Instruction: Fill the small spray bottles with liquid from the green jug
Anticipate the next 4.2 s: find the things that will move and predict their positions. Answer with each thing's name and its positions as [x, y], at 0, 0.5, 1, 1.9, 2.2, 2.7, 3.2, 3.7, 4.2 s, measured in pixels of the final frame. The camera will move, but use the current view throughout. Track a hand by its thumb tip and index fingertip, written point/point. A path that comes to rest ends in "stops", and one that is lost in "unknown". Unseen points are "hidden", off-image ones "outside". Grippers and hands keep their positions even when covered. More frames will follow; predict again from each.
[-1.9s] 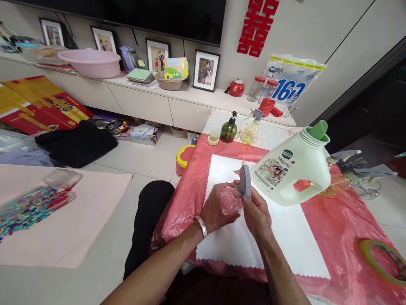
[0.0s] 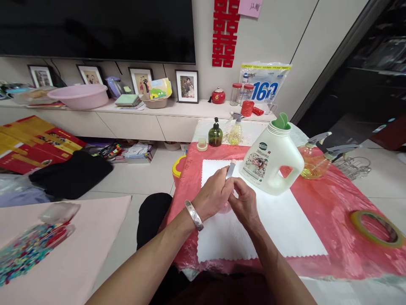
grey and pink trigger spray head: [230, 171] [229, 172] [228, 173] [233, 176] [234, 175] [234, 177] [231, 181] stops
left hand: [232, 177]/[238, 176] [230, 179]/[234, 167] [227, 178]/[233, 167] [232, 181]/[237, 170] [232, 180]/[236, 171] [229, 181]/[234, 173] [233, 192]/[226, 179] [227, 189]/[225, 185] [222, 190]/[222, 188]
right hand: [226, 190]/[225, 186] [226, 190]/[224, 185] [226, 188]/[224, 182] [223, 188]/[226, 185] [226, 189]/[224, 187] [226, 189]/[225, 187] [227, 191]/[226, 190] [227, 192]/[224, 191] [231, 187]/[224, 195]

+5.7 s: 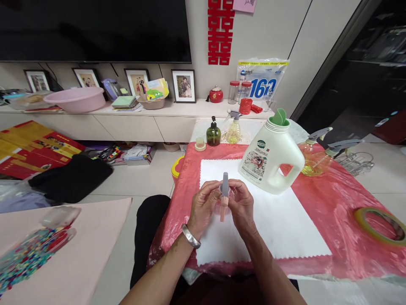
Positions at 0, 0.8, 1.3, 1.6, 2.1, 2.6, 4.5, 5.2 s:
pink translucent spray bottle: [220, 207] [223, 206] [222, 205] [222, 206] [223, 206] [222, 206] [222, 199] [279, 201]
grey and pink trigger spray head: [225, 187] [225, 184] [223, 184] [222, 184] [223, 184] [223, 184] [230, 180] [324, 173]
left hand: [221, 191]/[223, 187] [223, 189]/[221, 186] [224, 189]/[221, 185] [221, 188]/[222, 191] [222, 187]/[223, 189] [220, 187]/[223, 187] [211, 194]/[215, 189] [215, 201]/[217, 192]
right hand: [222, 194]/[227, 187] [224, 193]/[224, 185] [224, 193]/[222, 190] [220, 194]/[222, 187] [224, 192]/[222, 188] [222, 195]/[221, 184] [216, 202]/[225, 185] [281, 206]/[293, 177]

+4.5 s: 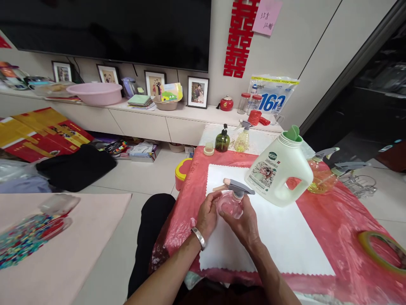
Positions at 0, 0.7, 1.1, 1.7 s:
pink translucent spray bottle: [229, 205] [288, 213] [343, 214] [342, 198]
grey and pink trigger spray head: [239, 187] [333, 190] [387, 197] [368, 183]
left hand: [218, 199]/[221, 194] [220, 206]/[223, 198] [222, 208]/[225, 200] [221, 208]/[226, 202]
right hand: [224, 207]/[233, 191] [291, 218]/[302, 191] [338, 215]/[356, 199] [340, 194]/[349, 186]

